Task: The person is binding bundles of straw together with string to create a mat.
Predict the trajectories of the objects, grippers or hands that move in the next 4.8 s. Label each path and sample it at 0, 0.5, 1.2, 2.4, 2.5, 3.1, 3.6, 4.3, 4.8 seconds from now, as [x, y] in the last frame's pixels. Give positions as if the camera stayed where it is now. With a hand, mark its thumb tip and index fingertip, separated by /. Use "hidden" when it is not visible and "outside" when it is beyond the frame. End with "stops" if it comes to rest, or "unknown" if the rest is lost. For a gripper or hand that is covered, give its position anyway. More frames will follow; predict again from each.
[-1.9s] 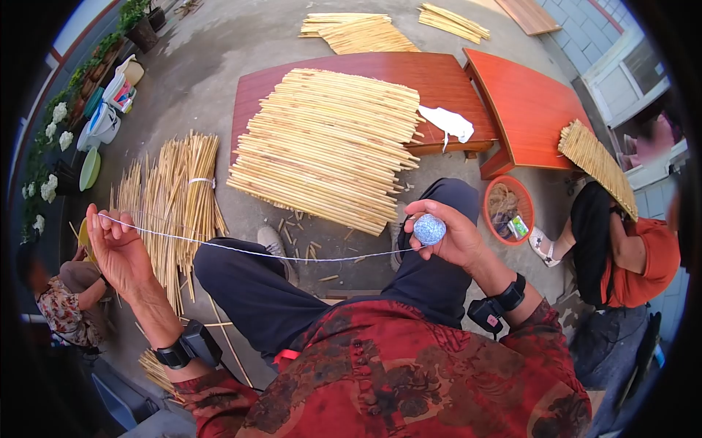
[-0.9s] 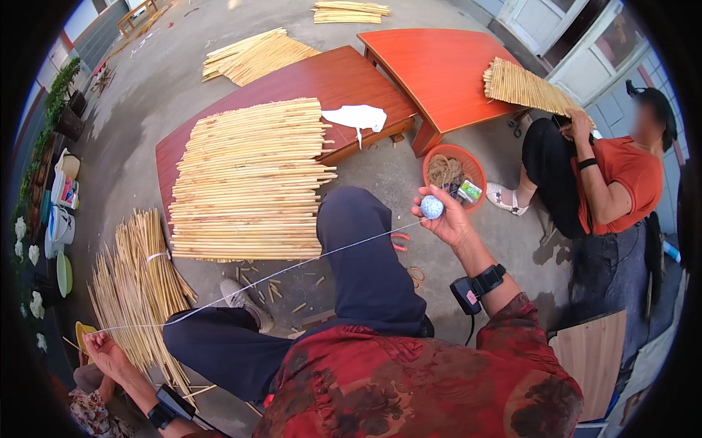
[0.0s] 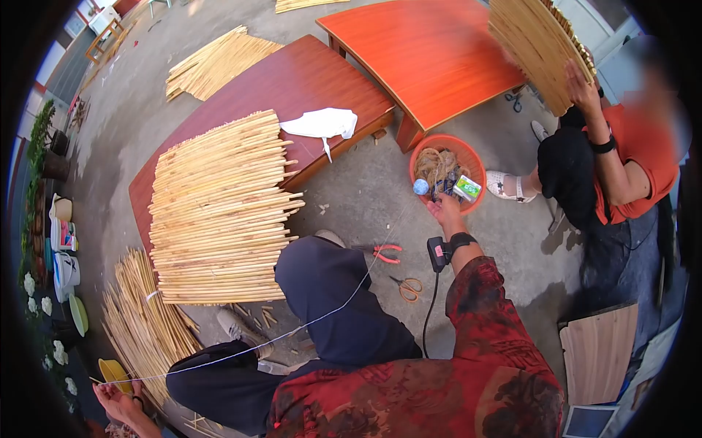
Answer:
ball of blue-white string: [421, 187] [359, 168] [351, 182] hidden hidden hidden hidden hidden hidden
length of blue-white string: [269, 342] [278, 338] [293, 355] [276, 319] [272, 313] [235, 327] [244, 335] [204, 354] [244, 402]
left hand: [96, 387]/[97, 383] [98, 381]/[97, 374] [94, 360]/[99, 359] [174, 320]/[168, 314] [182, 309]/[176, 300] [197, 300]/[192, 294] [197, 303]/[191, 296] [218, 372]/[207, 372] [225, 396]/[214, 398]
right hand: [436, 193]/[436, 194] [390, 193]/[388, 181] [355, 189]/[353, 174] [318, 158]/[321, 156] [312, 153]/[317, 151] [305, 146]/[304, 141] [314, 130]/[318, 130] [209, 356]/[211, 353] [227, 373]/[229, 370]

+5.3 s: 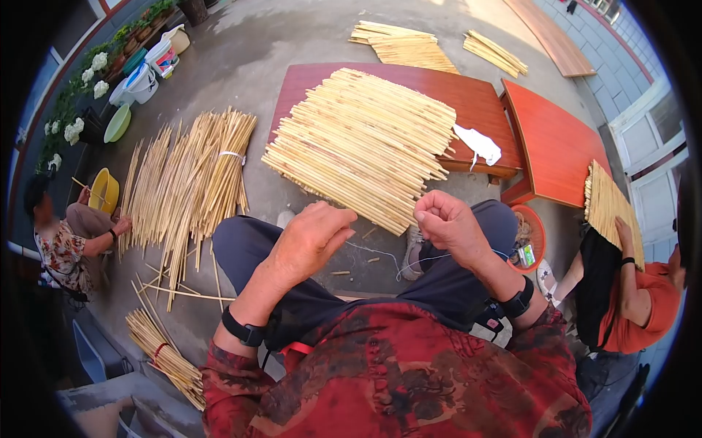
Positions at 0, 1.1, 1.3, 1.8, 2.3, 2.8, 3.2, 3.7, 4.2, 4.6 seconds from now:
length of blue-white string: [393, 260] [467, 242] [379, 239] [421, 213] [422, 225] [453, 227] [390, 237] [396, 250] [390, 251] [438, 334]
left hand: [348, 230]/[353, 219] [361, 244]/[379, 227] [340, 236]/[351, 217] [321, 232]/[321, 224] [335, 224]/[341, 226] [333, 229]/[338, 237] [348, 226]/[363, 227] [371, 285]/[375, 272] [367, 306]/[361, 297] outside
right hand: [418, 212]/[418, 214] [389, 218]/[381, 222] [396, 232]/[392, 235] [527, 193]/[524, 195] [553, 201]/[552, 203] [381, 223]/[372, 229] [400, 211]/[396, 216] [399, 213]/[397, 215] [396, 221]/[396, 223] [418, 259]/[413, 252]

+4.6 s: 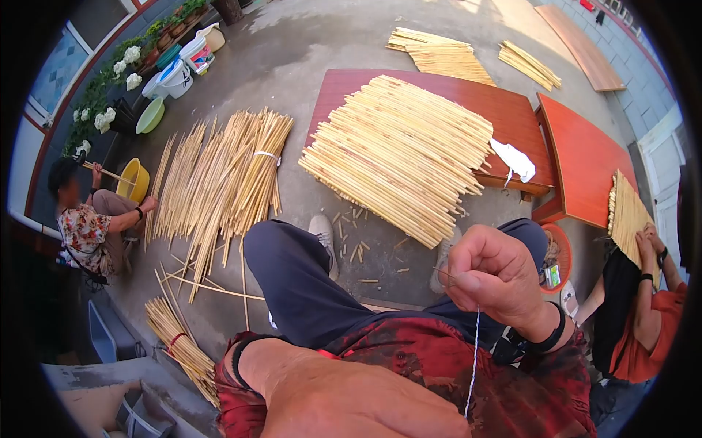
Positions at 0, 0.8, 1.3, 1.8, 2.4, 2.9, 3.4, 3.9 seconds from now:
length of blue-white string: [475, 356] [495, 344] [420, 258] [415, 396] [433, 380] [435, 374] [434, 358] [425, 339]
left hand: outside outside [392, 254]/[394, 246] outside outside outside outside outside
right hand: [459, 278]/[454, 271] [491, 271]/[490, 268] [454, 240]/[453, 242] [451, 318]/[452, 300] [460, 301]/[463, 287] [463, 292]/[463, 278] [462, 281]/[462, 268] [464, 267]/[464, 259]

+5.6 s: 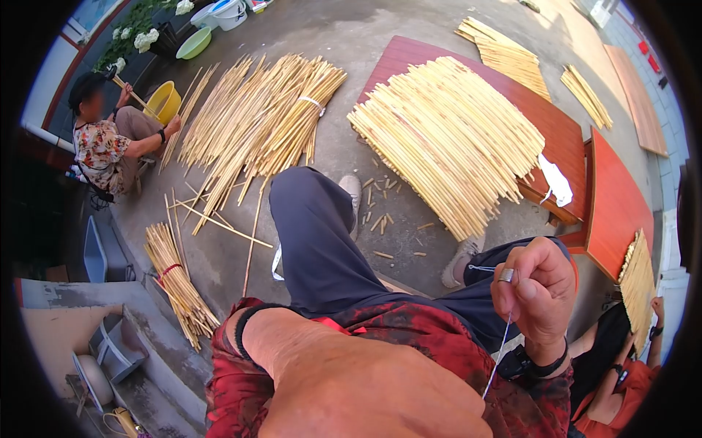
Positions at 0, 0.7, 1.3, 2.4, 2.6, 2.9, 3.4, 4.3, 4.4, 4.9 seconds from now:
length of blue-white string: [499, 356] [468, 222] [449, 137] [453, 127] [472, 196] [466, 187] [460, 199] [461, 183] [461, 182] [464, 207]
left hand: outside [443, 196]/[447, 191] [448, 139]/[455, 139] [440, 119]/[446, 124] [442, 118]/[447, 122] [445, 121]/[452, 123] [445, 121]/[452, 125] [438, 126]/[445, 124] [439, 127]/[446, 125] [450, 128]/[457, 132]

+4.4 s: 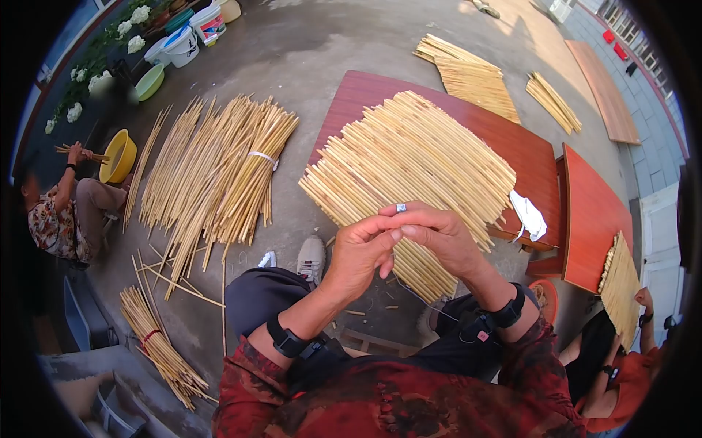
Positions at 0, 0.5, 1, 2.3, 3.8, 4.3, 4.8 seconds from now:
length of blue-white string: [422, 301] [426, 319] [429, 324] [437, 326] [448, 298] stops
left hand: [398, 232]/[406, 224] [411, 231]/[419, 231] [411, 231]/[420, 228] [411, 224]/[418, 222] [421, 230]/[427, 224] stops
right hand: [407, 232]/[391, 223] [421, 224]/[422, 223] [418, 231]/[404, 218] [417, 226]/[406, 211] [432, 222]/[431, 220] [439, 221]/[429, 206] [430, 233]/[426, 211]

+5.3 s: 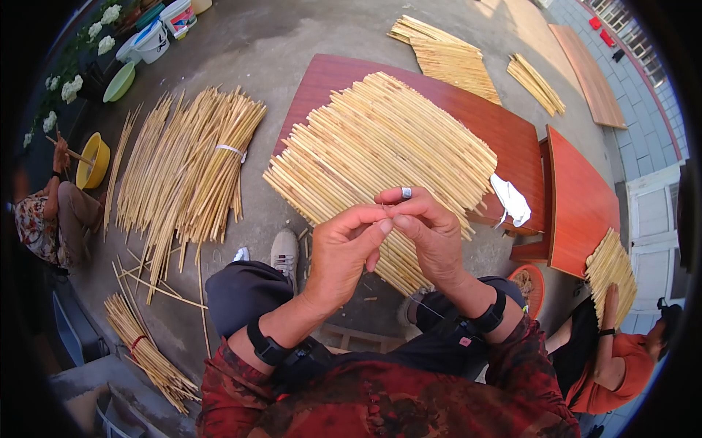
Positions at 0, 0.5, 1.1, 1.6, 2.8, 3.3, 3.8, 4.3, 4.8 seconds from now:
length of blue-white string: [417, 301] [418, 301] [421, 301] [421, 304] [400, 223] [393, 221] stops
left hand: [387, 224]/[391, 217] [384, 222]/[391, 217] [374, 214]/[379, 214] [372, 212]/[379, 207] [395, 217]/[393, 216] [387, 220]/[388, 215] stops
right hand: [397, 222]/[392, 213] [438, 184]/[436, 182] [399, 231]/[393, 229] [416, 228]/[415, 227] [406, 230]/[399, 229] [400, 231]/[392, 231] stops

